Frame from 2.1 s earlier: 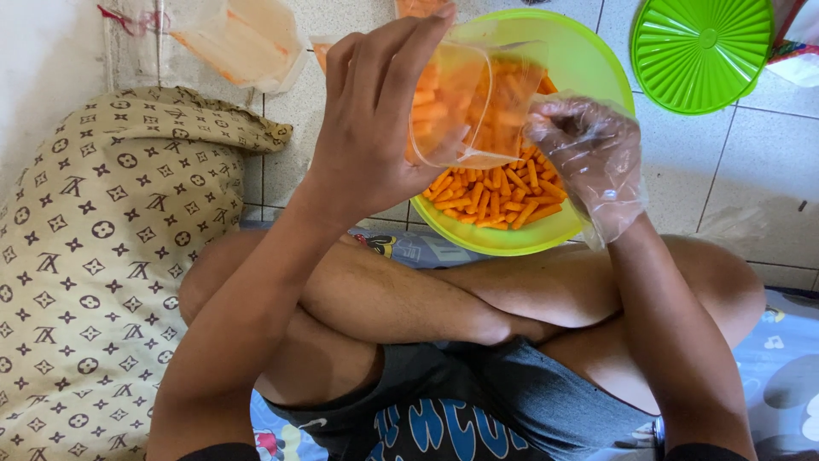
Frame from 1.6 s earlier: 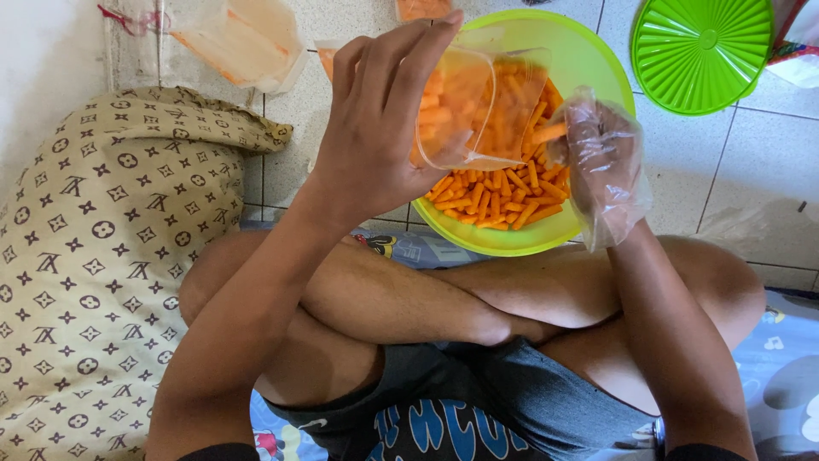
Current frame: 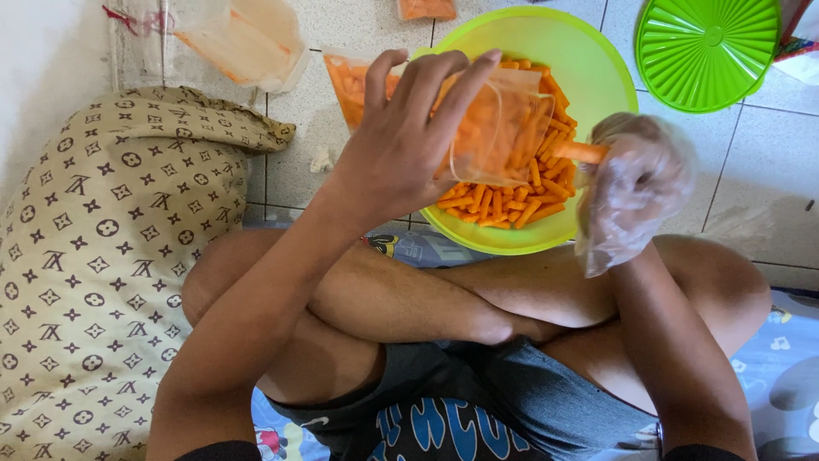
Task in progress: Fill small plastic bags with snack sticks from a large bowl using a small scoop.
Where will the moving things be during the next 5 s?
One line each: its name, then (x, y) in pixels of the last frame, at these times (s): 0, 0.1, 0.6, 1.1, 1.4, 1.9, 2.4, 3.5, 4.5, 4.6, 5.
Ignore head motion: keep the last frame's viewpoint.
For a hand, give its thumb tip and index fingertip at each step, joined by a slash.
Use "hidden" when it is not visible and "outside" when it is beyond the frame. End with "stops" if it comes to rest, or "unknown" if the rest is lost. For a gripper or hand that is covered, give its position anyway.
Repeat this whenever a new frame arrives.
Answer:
clear plastic bag of snack sticks: (442, 118) (441, 119) (439, 123) (451, 127) (441, 132) (435, 133) (384, 62) (350, 64) (383, 77) (388, 77) (393, 83)
orange snack stick: (580, 151) (555, 154) (518, 139) (492, 125) hidden hidden hidden hidden hidden hidden hidden
left hand: (454, 144)/(488, 60) (439, 139)/(494, 66) (455, 144)/(496, 75) (498, 161)/(491, 58) (447, 137)/(493, 71) (453, 135)/(501, 77) (430, 89)/outside (403, 79)/outside (430, 103)/(336, 5) (434, 105)/(339, 5) (437, 109)/(348, 6)
right hand: (610, 221)/(556, 172) (553, 224)/(533, 184) (555, 173)/(568, 159) (544, 182)/(542, 166) (518, 177)/(510, 159) (514, 146)/(496, 122) (558, 104)/(548, 118) (490, 160)/(511, 132) (500, 140)/(508, 139) (498, 138)/(513, 146) (489, 140)/(516, 131)

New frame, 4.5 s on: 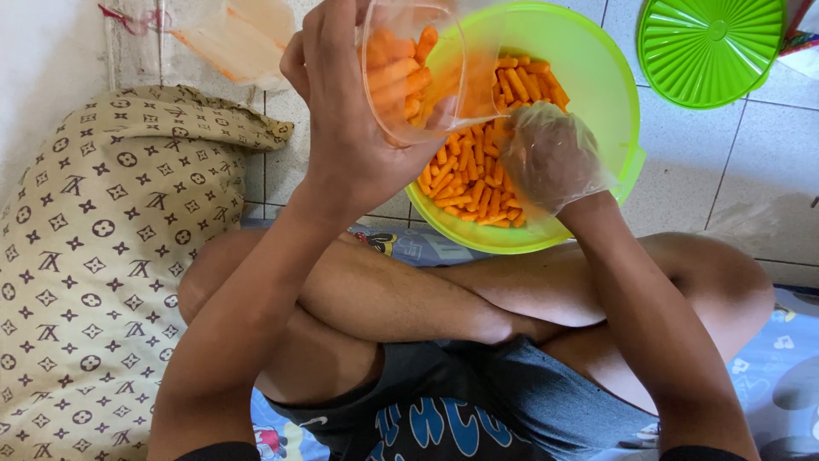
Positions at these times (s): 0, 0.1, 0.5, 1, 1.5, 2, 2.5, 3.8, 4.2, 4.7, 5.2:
clear plastic bag of snack sticks: (403, 70) (408, 71) (413, 77) (415, 76) (415, 77) (417, 73) (433, 109) (438, 121) (428, 77) (419, 76) (424, 81)
orange snack stick: hidden hidden hidden hidden hidden hidden (588, 103) (488, 129) (445, 82) (434, 77) (438, 82)
left hand: (448, 97)/outside (452, 99)/outside (456, 103)/outside (457, 104)/outside (456, 102)/outside (454, 99)/outside (506, 169)/(462, 22) (479, 140)/(508, 63) (468, 107)/outside (459, 98)/(386, 0) (460, 99)/(402, 1)
right hand: (511, 135)/(520, 134) (510, 133)/(524, 140) (499, 135)/(527, 125) (496, 133)/(524, 136) (489, 132)/(523, 156) (514, 134)/(510, 134) (602, 95)/(602, 99) (526, 153)/(500, 145) (599, 87)/(576, 100) (501, 176)/(538, 177) (501, 192)/(533, 199)

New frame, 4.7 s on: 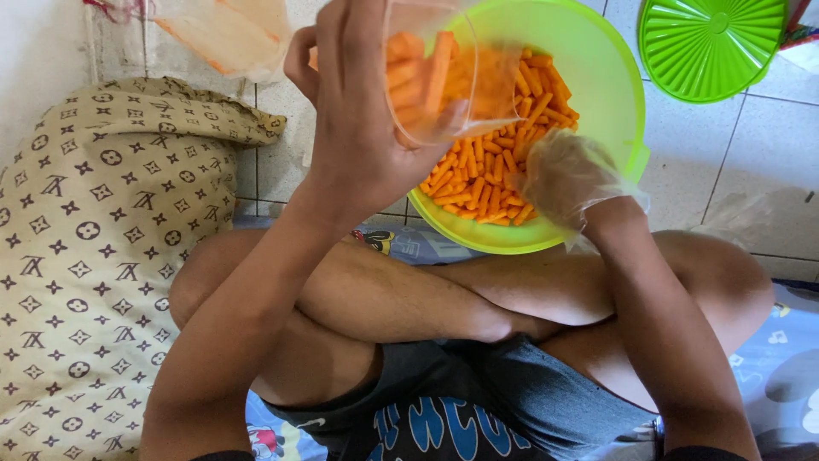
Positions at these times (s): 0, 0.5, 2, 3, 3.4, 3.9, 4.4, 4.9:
clear plastic bag of snack sticks: (422, 72) (428, 77) (426, 105) (429, 111) (429, 73) (390, 50) (400, 57) (405, 59)
left hand: (463, 95)/outside (464, 96)/outside (489, 165)/(478, 29) (494, 176)/(488, 31) (467, 94)/outside (438, 81)/(355, 7) (445, 78)/(362, 7) (444, 73)/(366, 5)
right hand: (502, 174)/(539, 174) (502, 189)/(534, 196) (574, 134)/(580, 116) (516, 134)/(523, 137) (552, 92)/(550, 106) (510, 195)/(529, 186) (500, 159)/(523, 154) (509, 153)/(547, 158)

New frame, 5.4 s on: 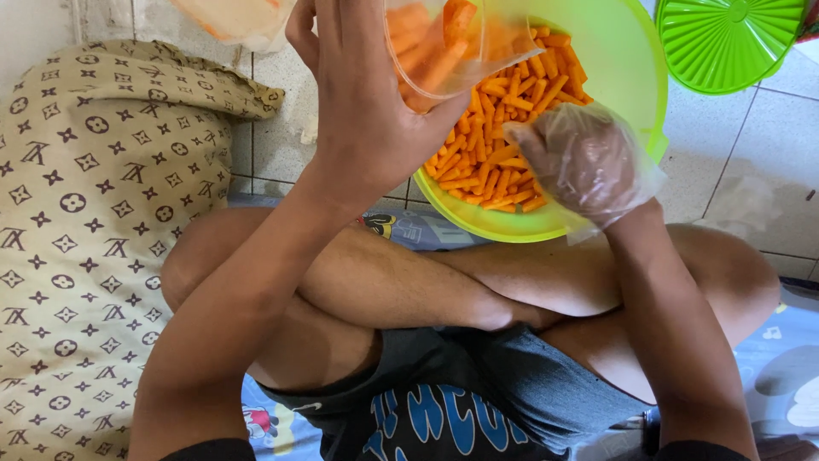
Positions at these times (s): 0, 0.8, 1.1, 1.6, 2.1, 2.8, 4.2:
clear plastic bag of snack sticks: (433, 38) (435, 43) (436, 43) (439, 45) (441, 47) stops
small bunch of orange snack sticks: hidden (516, 132) (515, 131) hidden hidden (531, 158) (512, 124)
left hand: (471, 69)/outside (471, 73)/outside (472, 73)/outside (476, 75)/outside (474, 80)/outside (474, 80)/outside (473, 88)/outside
right hand: (512, 123)/(551, 161) (540, 104)/(573, 154) (539, 103)/(562, 151) (486, 153)/(497, 143) (482, 167)/(488, 149) (479, 160)/(490, 140) (488, 133)/(504, 114)

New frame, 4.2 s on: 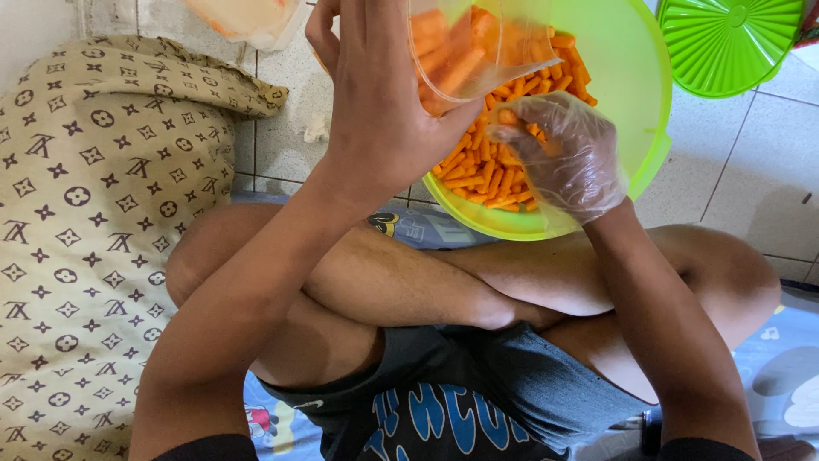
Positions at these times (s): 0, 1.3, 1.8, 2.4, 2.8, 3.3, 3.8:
right hand: (491, 129)/(506, 111) (495, 137)/(512, 102) (512, 126)/(521, 87) (505, 128)/(514, 104) (514, 119)/(524, 113) (505, 132)/(561, 154) (511, 128)/(567, 154)

